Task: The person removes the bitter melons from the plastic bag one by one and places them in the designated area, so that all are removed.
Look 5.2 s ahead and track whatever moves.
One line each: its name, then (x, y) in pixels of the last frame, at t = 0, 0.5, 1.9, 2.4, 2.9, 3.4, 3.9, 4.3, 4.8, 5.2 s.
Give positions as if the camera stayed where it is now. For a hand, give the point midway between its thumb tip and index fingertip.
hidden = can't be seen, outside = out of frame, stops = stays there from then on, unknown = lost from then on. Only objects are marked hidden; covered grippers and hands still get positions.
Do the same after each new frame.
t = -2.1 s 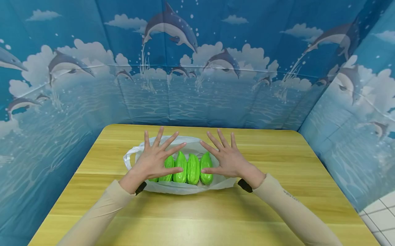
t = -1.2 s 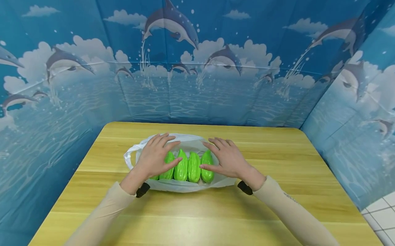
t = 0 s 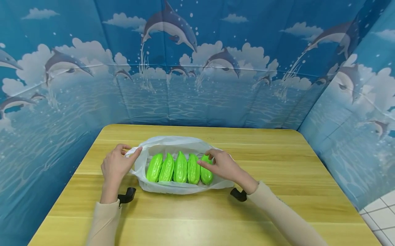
green bitter melon: (206, 169) (206, 169) (205, 168) (205, 168) (206, 168) (206, 167) (205, 165) (205, 164) (205, 162) (206, 160)

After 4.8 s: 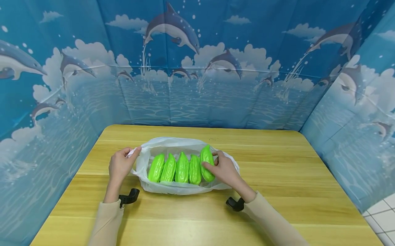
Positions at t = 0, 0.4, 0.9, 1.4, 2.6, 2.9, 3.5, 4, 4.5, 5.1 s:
green bitter melon: (207, 163) (209, 162) (211, 160) (214, 158) (224, 155) (227, 153) (235, 151) (239, 151) (245, 150) (245, 152)
right hand: (213, 159) (214, 157) (217, 155) (220, 153) (230, 150) (233, 149) (242, 147) (247, 146) (252, 145) (253, 148)

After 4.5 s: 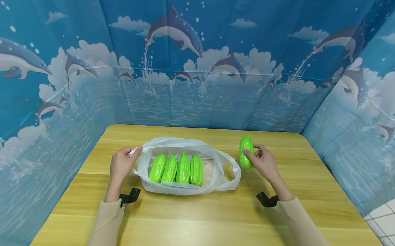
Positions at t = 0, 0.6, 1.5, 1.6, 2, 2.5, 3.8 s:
green bitter melon: (247, 152) (247, 155) (245, 160) (245, 160) (245, 162) stops
right hand: (254, 148) (255, 151) (252, 155) (252, 155) (252, 157) stops

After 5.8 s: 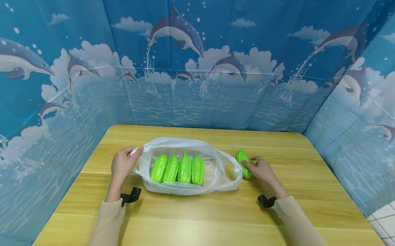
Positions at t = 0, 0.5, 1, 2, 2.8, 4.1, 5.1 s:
right hand: (253, 160) (254, 159) (256, 155) (253, 149) (240, 149) (223, 156) (214, 159)

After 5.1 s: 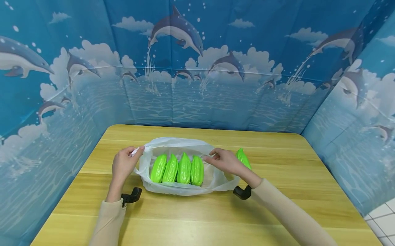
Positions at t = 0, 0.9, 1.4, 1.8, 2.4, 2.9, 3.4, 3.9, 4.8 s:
right hand: (213, 158) (208, 159) (206, 160) (208, 165) (206, 168) (203, 168) stops

